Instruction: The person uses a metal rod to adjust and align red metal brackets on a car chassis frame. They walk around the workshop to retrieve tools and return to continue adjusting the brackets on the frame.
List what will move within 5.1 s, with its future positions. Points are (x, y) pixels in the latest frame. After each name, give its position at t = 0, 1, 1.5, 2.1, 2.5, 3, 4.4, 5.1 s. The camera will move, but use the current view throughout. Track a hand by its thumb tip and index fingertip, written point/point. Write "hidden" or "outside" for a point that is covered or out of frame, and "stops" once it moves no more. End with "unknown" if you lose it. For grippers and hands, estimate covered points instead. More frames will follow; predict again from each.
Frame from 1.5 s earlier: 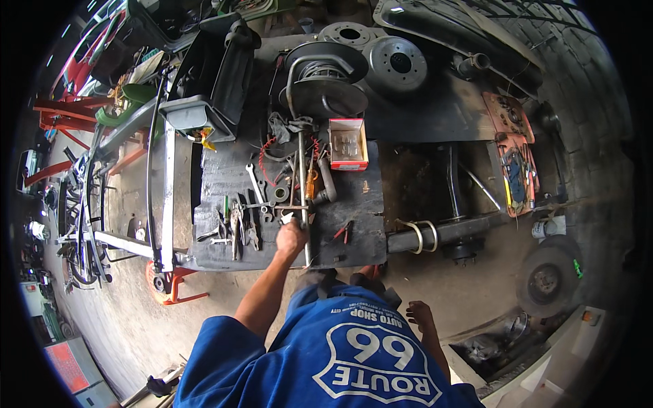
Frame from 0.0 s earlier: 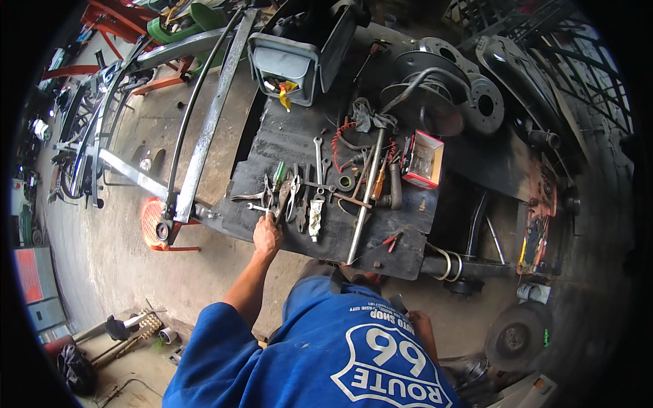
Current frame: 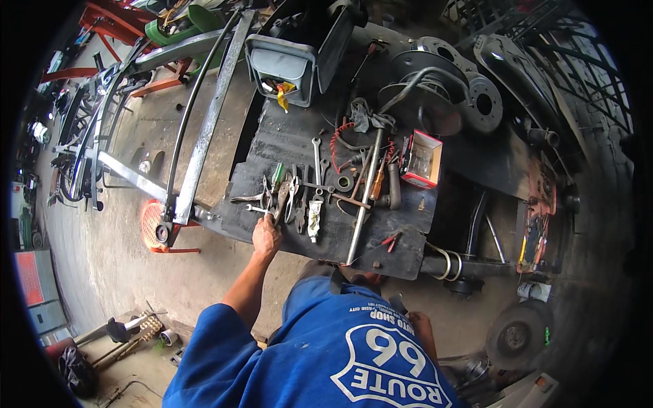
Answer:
metal rod wrench: (352, 200) (352, 200) (357, 177) (353, 190) (349, 192) hidden hidden hidden
left hand: (278, 229)/(271, 220) (331, 203)/(328, 196) (371, 211)/(358, 204) (362, 226)/(346, 219) (358, 224)/(341, 219) (335, 212)/(322, 202) (408, 282)/(403, 279) (410, 327)/(404, 325)
right hand: (411, 315)/(409, 312) (398, 332)/(397, 329) (384, 351)/(382, 348) (401, 333)/(400, 330) (390, 344)/(388, 342) (382, 349)/(379, 348) (511, 271)/(516, 267) (533, 254)/(536, 250)

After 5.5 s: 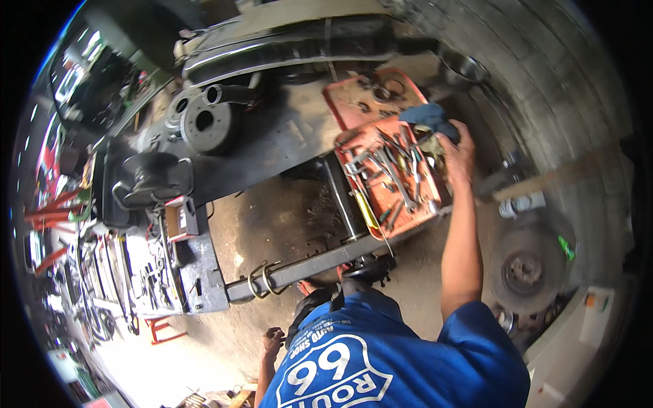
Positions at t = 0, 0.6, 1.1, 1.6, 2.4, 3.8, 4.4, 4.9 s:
dark blue rag: (430, 120) (384, 169) (382, 170) (382, 170) hidden hidden hidden hidden
left hand: (280, 330)/(280, 329) (305, 347)/(306, 348) (307, 359)/(313, 360) (279, 381)/(283, 379) (259, 391)/(265, 390) (165, 396)/(169, 396) (167, 404)/(170, 404) (149, 398)/(151, 398)
right hand: (439, 136)/(447, 124) (390, 198)/(391, 176) (339, 299)/(344, 291) (282, 324)/(287, 315) (186, 226)/(186, 217) (98, 393)/(99, 394) (102, 397)/(101, 397) unknown

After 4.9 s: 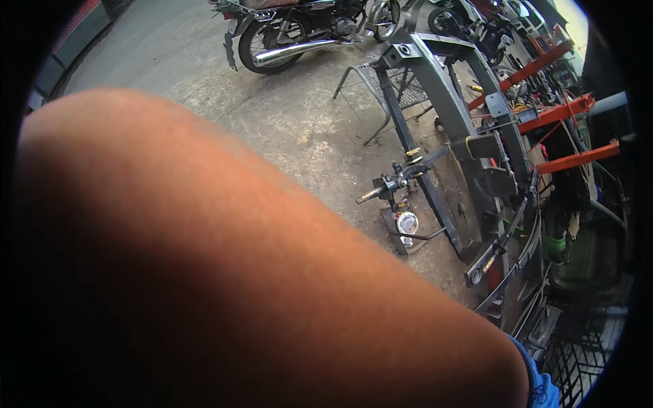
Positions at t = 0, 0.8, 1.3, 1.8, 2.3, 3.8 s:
metal rod wrench: hidden (138, 152) (148, 70) (164, 22) hidden hidden
left hand: (208, 314)/(212, 316) (140, 156)/(144, 158) (152, 81)/(150, 88) (164, 22)/(161, 27) (192, 1)/(192, 4) outside

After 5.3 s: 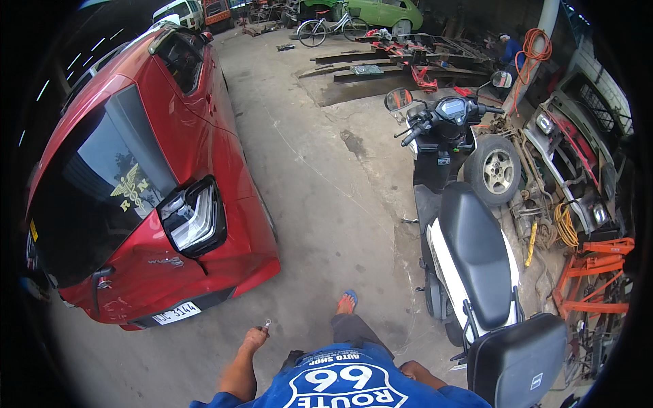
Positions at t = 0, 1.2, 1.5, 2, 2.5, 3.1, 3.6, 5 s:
metal rod wrench: (266, 326) (260, 144) (254, 109) (250, 73) (264, 54) (277, 38) (294, 41) (365, 21)
left hand: (266, 328)/(267, 336) (262, 144)/(262, 149) (269, 138)/(267, 143) (250, 73)/(250, 76) (264, 74)/(263, 76) (278, 38)/(277, 40) (294, 41)/(292, 42) (367, 21)/(367, 22)
right hand: (398, 368)/(394, 368) (344, 114)/(345, 117) (317, 73)/(318, 75) (319, 86)/(319, 89) (310, 42)/(311, 44) (313, 51)/(313, 53) (337, 29)/(338, 30) (362, 19)/(363, 21)

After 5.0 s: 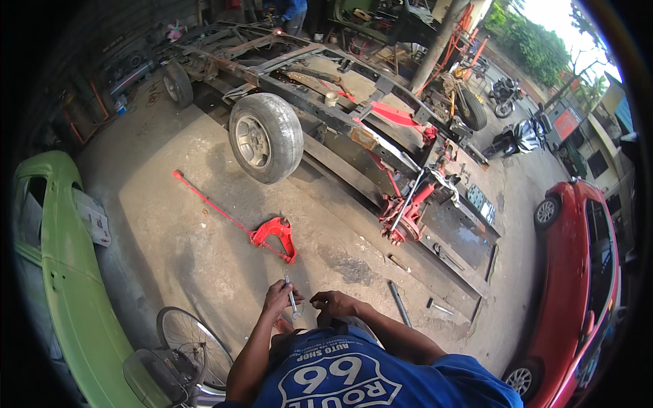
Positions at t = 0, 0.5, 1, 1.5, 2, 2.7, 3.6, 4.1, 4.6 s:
metal rod wrench: (291, 296) (329, 236) (357, 193) (366, 157) (367, 121) (361, 135) (359, 131) (355, 128) (356, 136)
left hand: (290, 285)/(293, 287) (328, 231)/(329, 234) (350, 183)/(350, 186) (360, 154)/(359, 155) (358, 124)/(355, 129) (327, 111)/(323, 112) stops
right hand: (314, 305)/(313, 302) (325, 239)/(323, 246) (360, 197)/(359, 206) (369, 157)/(371, 158) (368, 114)/(369, 116) (358, 131)/(355, 137) (366, 125)/(362, 129) (359, 126)/(359, 128) (365, 130)/(364, 134)

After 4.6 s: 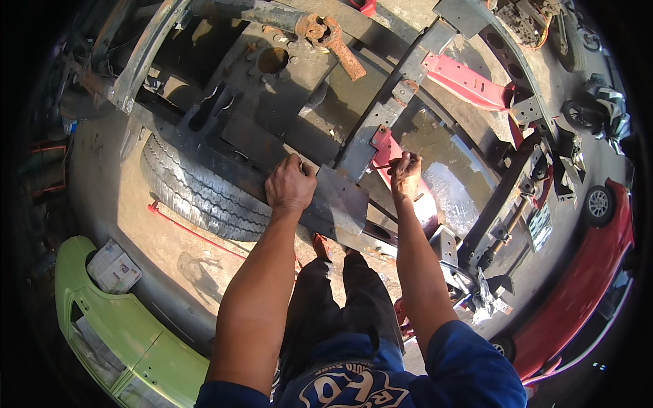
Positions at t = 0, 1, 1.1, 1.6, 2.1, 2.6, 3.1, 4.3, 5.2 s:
metal rod wrench: (385, 166) (377, 180) (387, 176) (385, 156) (377, 183) (386, 157) (380, 157) (368, 172) (382, 157)
right hand: (406, 152)/(403, 155) (389, 174)/(383, 180) (402, 171)/(396, 174) (404, 133)/(395, 142) (392, 174)/(385, 182) (409, 131)/(399, 138) (401, 129)/(394, 138) (363, 176)/(363, 183) (391, 144)/(396, 148)

